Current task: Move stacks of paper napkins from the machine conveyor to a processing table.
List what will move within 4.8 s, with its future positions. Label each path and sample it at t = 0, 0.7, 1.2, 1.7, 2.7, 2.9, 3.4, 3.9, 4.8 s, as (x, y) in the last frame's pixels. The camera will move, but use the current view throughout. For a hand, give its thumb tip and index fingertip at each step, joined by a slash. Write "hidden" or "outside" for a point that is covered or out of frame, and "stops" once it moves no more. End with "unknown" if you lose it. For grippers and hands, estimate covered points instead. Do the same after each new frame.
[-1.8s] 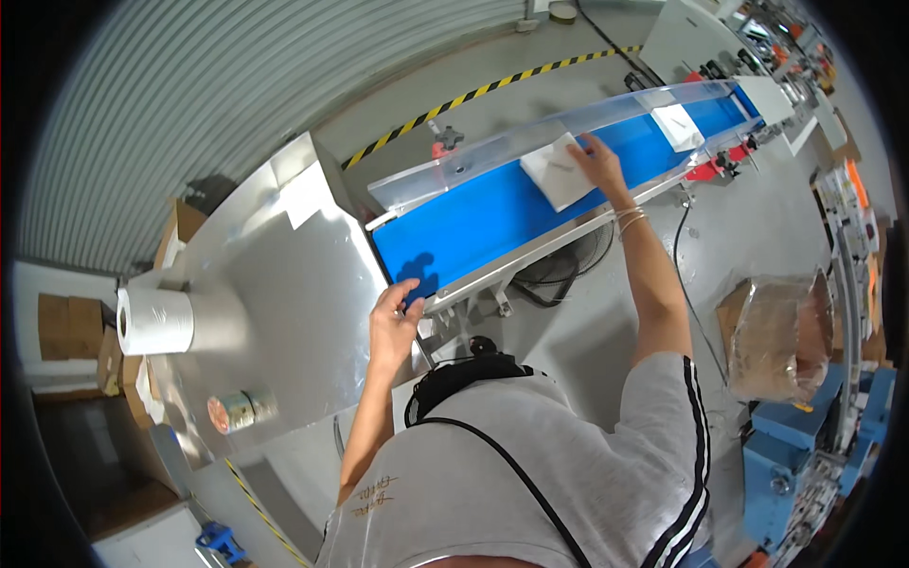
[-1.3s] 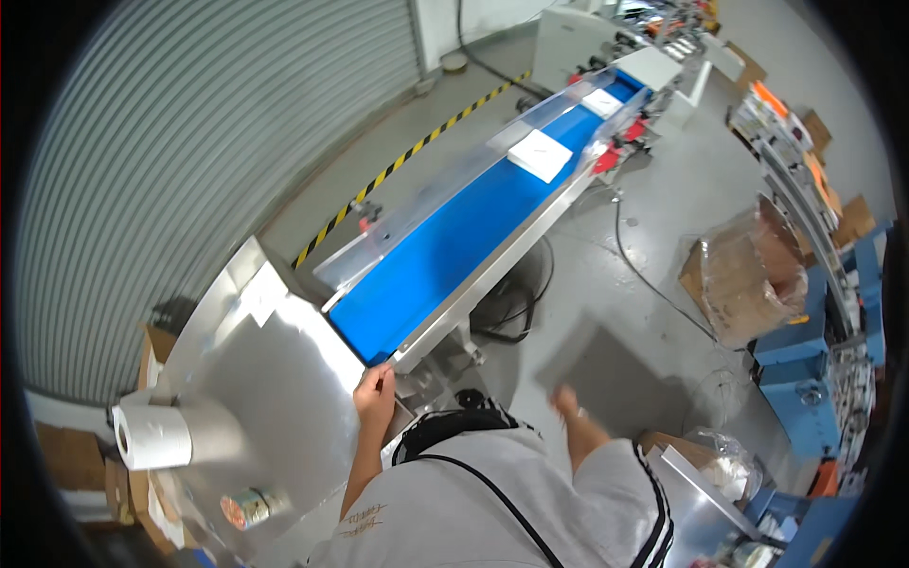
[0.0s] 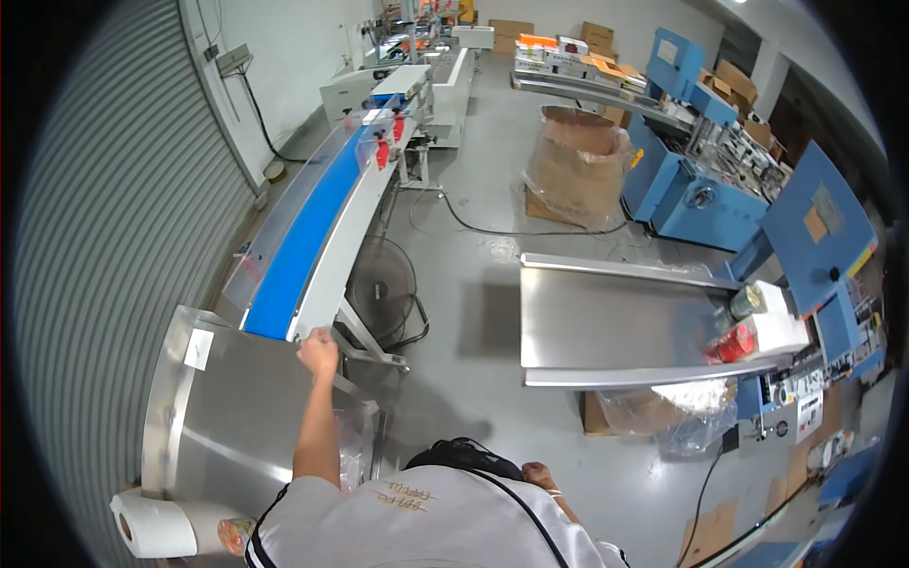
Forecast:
left hand: (332, 334)/(327, 330) (558, 338)/(547, 309) (541, 338)/(534, 315) (531, 355)/(521, 328) (595, 329)/(577, 305) (638, 320)/(629, 295) (644, 306)/(638, 310) (636, 315)/(636, 320) (633, 318)/(631, 318)
right hand: (521, 471)/(522, 476) (567, 527)/(565, 523) (576, 536)/(570, 536) (646, 474)/(641, 482) (683, 348)/(682, 349) (687, 348)/(687, 349) stops

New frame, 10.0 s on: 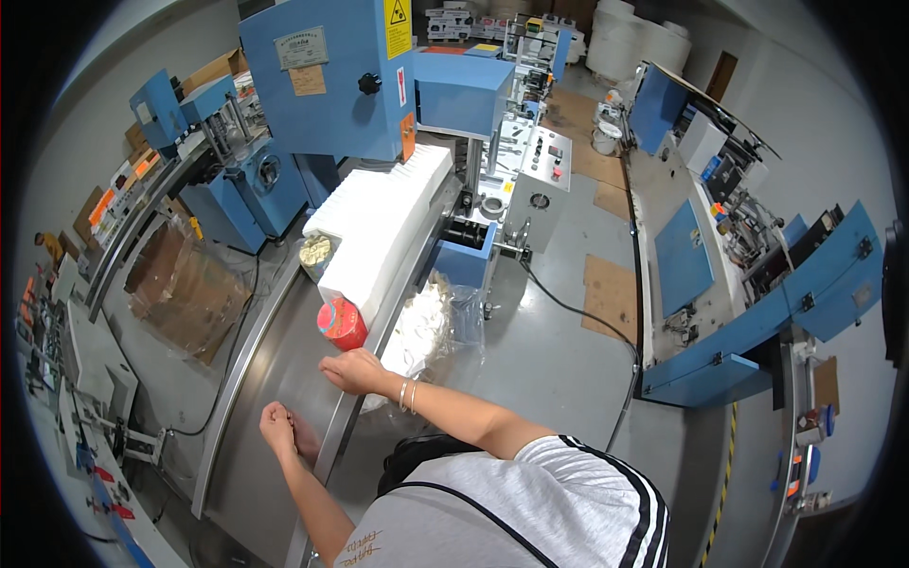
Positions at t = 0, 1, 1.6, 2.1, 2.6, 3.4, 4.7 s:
left hand: (278, 404)/(279, 403) (281, 405)/(281, 402) (281, 409)/(279, 404) (273, 421)/(271, 416) (286, 427)/(273, 423) (298, 421)/(284, 424) (301, 418)/(307, 425)
right hand: (328, 373)/(328, 369) (328, 371)/(326, 367) (330, 376)/(328, 370) (331, 392)/(328, 386) (330, 394)/(325, 388) (335, 399)/(330, 395) (339, 403)/(332, 398)

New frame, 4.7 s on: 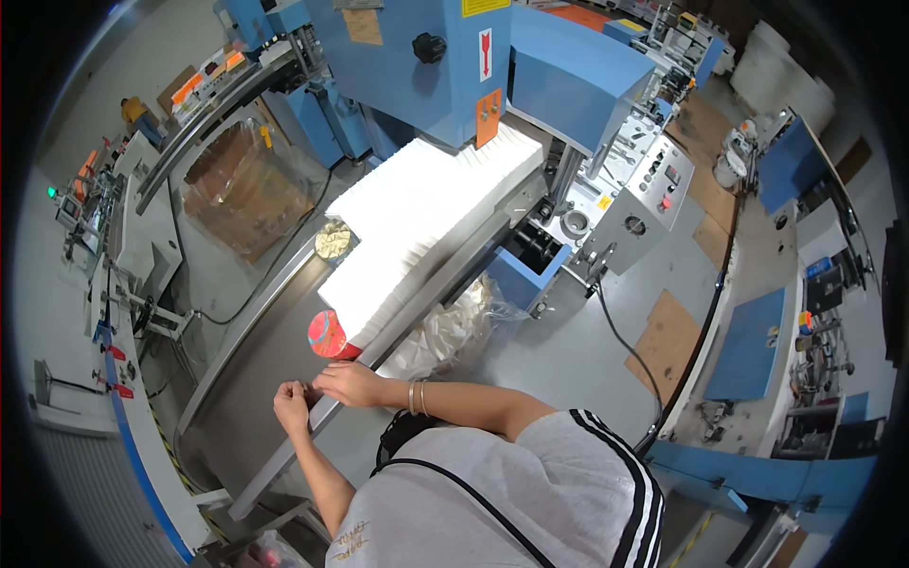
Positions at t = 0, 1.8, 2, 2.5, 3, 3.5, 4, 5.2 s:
red cylindrical can: (332, 337) (332, 337) (332, 337) (332, 337) (319, 343) (327, 341) (289, 341) (289, 341)
long row of white napkins: (418, 246) (418, 246) (418, 246) (418, 246) (418, 246) (401, 251) (404, 258) (409, 253)
left hand: (295, 382)/(299, 388) (295, 381)/(299, 387) (295, 380)/(299, 387) (299, 378)/(300, 382) (337, 363)/(297, 330) (348, 353)/(311, 320) (378, 349)/(356, 326) (368, 337)/(324, 319)
right hand: (326, 394)/(320, 387) (326, 393)/(320, 387) (327, 393)/(321, 387) (344, 393)/(331, 388) (339, 362)/(327, 348) (354, 346)/(344, 329) (370, 339)/(355, 326) (500, 202)/(499, 181)

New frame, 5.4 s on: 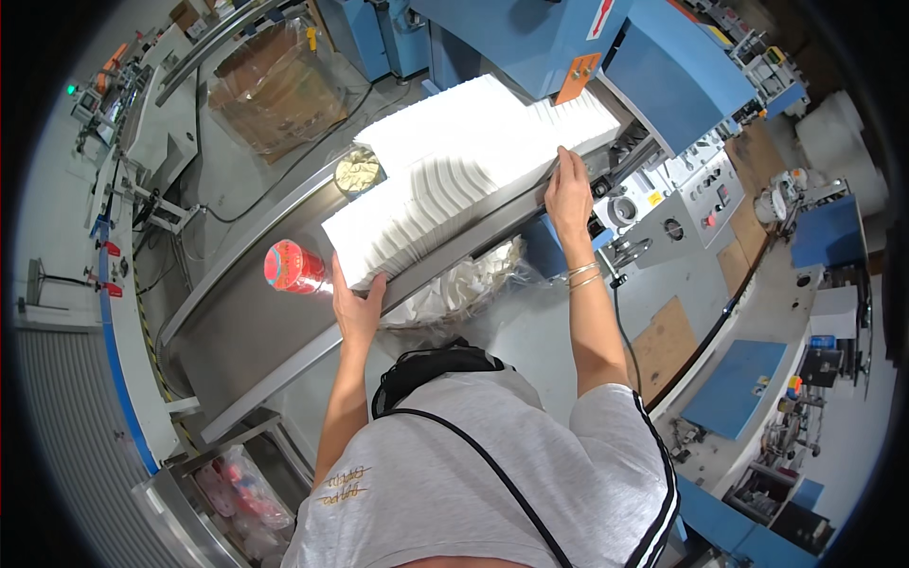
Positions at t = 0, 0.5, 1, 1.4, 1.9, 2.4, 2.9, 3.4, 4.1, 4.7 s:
long row of white napkins: (446, 196) (446, 196) (441, 201) (446, 186) (428, 202) (361, 254) (368, 227) (212, 347) (196, 538) (211, 541)
right hand: (558, 170)/(562, 148) (558, 170)/(562, 152) (538, 151)/(555, 149) (528, 153)/(558, 144) (487, 190)/(504, 171) (438, 176)/(445, 181) (393, 227)/(411, 205) (206, 358)/(197, 312) (165, 506)/(161, 504) (181, 531)/(181, 522)

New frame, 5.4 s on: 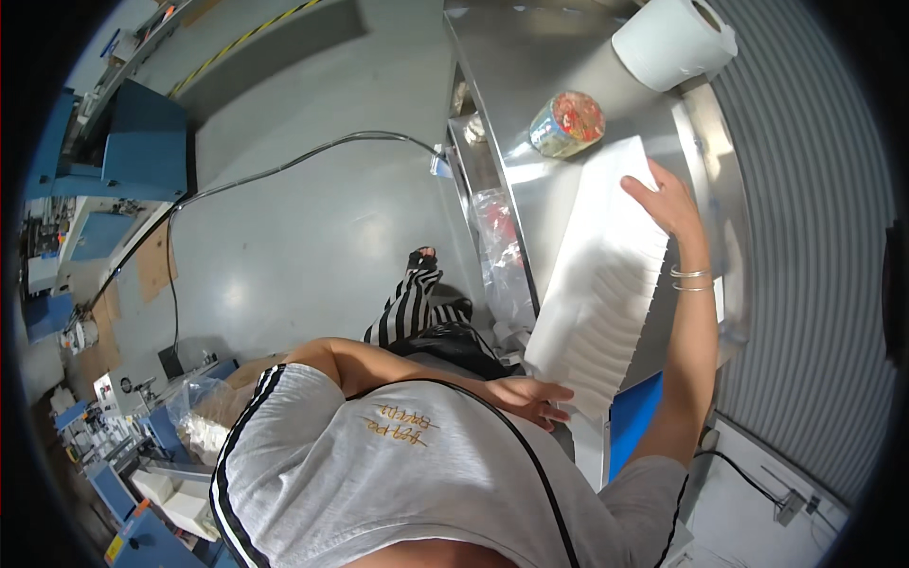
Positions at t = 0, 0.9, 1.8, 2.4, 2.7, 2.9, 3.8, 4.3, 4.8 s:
long row of white napkins: (599, 277) (594, 302) (624, 347) (612, 317) (614, 322) (614, 320) (611, 304) (616, 302) (611, 291)
small white napkin stack: hidden hidden hidden (652, 479) (638, 476) (642, 442) outside stops
small white napkin stack: hidden hidden hidden hidden hidden hidden (637, 426) (644, 506) (644, 506)
small white napkin stack: hidden hidden hidden hidden hidden hidden hidden (599, 389) (637, 442)
left hand: (570, 394)/(573, 393) (563, 418)/(573, 421) (575, 453)/(617, 426) (574, 404)/(599, 410) (581, 401)/(610, 393) (583, 392)/(610, 392) (584, 377)/(610, 375) (582, 385)/(600, 387) (583, 367)/(604, 369)
right hand: (625, 181)/(641, 160) (583, 193)/(595, 146) (596, 406)/(630, 386) (598, 412)/(626, 398) (601, 407)/(612, 400) (629, 421)/(636, 423) (642, 423)/(636, 423) (590, 394)/(616, 377) (636, 433)/(655, 443)

